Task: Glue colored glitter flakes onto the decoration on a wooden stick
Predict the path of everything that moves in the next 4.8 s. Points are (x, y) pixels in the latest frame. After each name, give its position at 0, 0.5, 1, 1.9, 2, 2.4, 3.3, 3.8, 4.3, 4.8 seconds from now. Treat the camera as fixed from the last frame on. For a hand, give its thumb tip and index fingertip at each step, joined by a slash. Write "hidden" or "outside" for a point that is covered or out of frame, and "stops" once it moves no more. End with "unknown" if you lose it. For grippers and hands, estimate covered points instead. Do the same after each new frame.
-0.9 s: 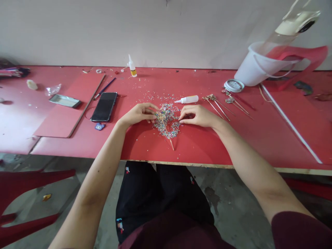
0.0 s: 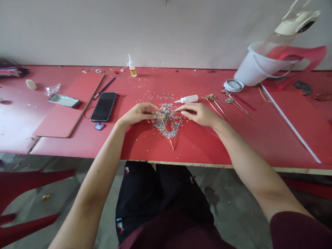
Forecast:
right hand: (181, 113)/(177, 113) (178, 114)/(175, 115) (177, 117)/(176, 118) (174, 119)/(172, 119) (176, 117)/(174, 118) (174, 116)/(170, 116) (176, 115)/(168, 113) (171, 120)/(169, 120) (175, 116)/(174, 117) (173, 117)/(170, 118)

